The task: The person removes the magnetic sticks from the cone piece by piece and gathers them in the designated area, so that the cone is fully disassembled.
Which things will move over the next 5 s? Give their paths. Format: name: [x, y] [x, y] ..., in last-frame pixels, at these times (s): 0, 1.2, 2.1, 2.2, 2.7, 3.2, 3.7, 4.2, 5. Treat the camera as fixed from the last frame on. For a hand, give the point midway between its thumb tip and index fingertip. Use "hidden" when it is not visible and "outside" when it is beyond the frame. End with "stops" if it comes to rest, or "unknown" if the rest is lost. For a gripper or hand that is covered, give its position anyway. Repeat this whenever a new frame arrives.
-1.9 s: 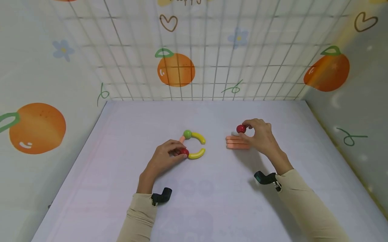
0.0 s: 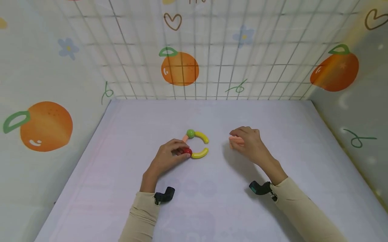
curved yellow magnetic stick: [201, 155] [199, 155] [201, 161] [204, 159] [224, 151] [237, 150] [241, 151] stops
right hand: [229, 140] [200, 156] [201, 160] [204, 160] [224, 154] [236, 152] [241, 152] stops

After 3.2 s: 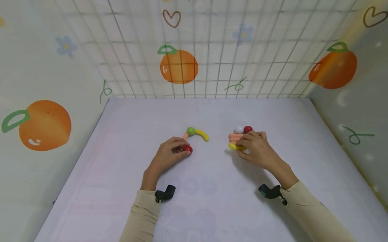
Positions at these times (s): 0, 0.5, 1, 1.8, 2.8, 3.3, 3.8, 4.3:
red magnetic ball: [189, 149] [189, 149] [189, 149] [189, 149] [199, 150] [200, 151] [200, 155] [216, 140]
curved pink magnetic stick: [185, 137] [185, 137] [185, 137] [185, 137] [191, 144] stops
right hand: [236, 150] [240, 150] [241, 150] [239, 151] [204, 149] [198, 152] [200, 156] [215, 142]

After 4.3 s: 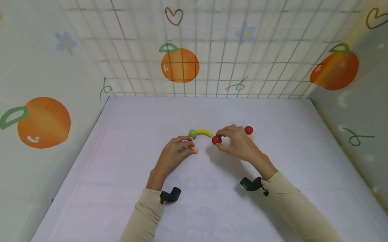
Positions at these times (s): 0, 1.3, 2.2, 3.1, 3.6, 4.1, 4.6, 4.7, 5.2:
red magnetic ball: [216, 140] [231, 127] hidden [231, 128] stops
curved yellow magnetic stick: [205, 132] [205, 132] [205, 132] [199, 133] [194, 132] stops
curved pink magnetic stick: [192, 147] [193, 147] [193, 147] [197, 152] [198, 151] [198, 152] [206, 153] [210, 151] [227, 150]
green magnetic ball: [193, 134] [193, 134] [193, 134] [191, 140] stops
right hand: [215, 142] [229, 128] [216, 135] [206, 148] [198, 151] [198, 153] [206, 154] [210, 153] [227, 152]

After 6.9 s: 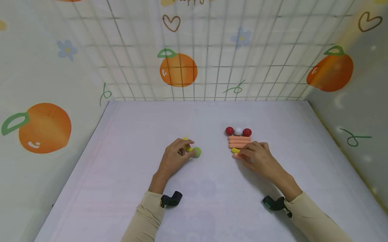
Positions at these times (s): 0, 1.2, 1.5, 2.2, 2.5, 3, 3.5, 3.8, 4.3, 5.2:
green magnetic ball: [196, 153] [198, 150] [198, 152] [197, 113] [194, 99] [193, 106] [202, 105] [222, 108] [248, 118] [257, 130]
right hand: [237, 158] [197, 150] [197, 153] [205, 122] [193, 98] [192, 106] [201, 107] [221, 110] [247, 120] [256, 132]

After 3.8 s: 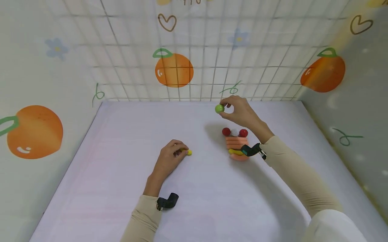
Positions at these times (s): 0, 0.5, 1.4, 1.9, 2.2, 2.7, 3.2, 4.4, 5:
curved yellow magnetic stick: [186, 153] [186, 152] [186, 152] [185, 152] [184, 150] [192, 152] [195, 153] [236, 156] [247, 155]
green magnetic ball: [219, 108] [244, 118] [254, 131] stops
left hand: [187, 152] [187, 151] [187, 152] [187, 151] [180, 144] [186, 151] [189, 151] [231, 152] [243, 153]
right hand: [218, 111] [244, 121] [253, 132] [252, 131] [239, 133] [203, 150] [198, 155] [240, 159] [253, 157]

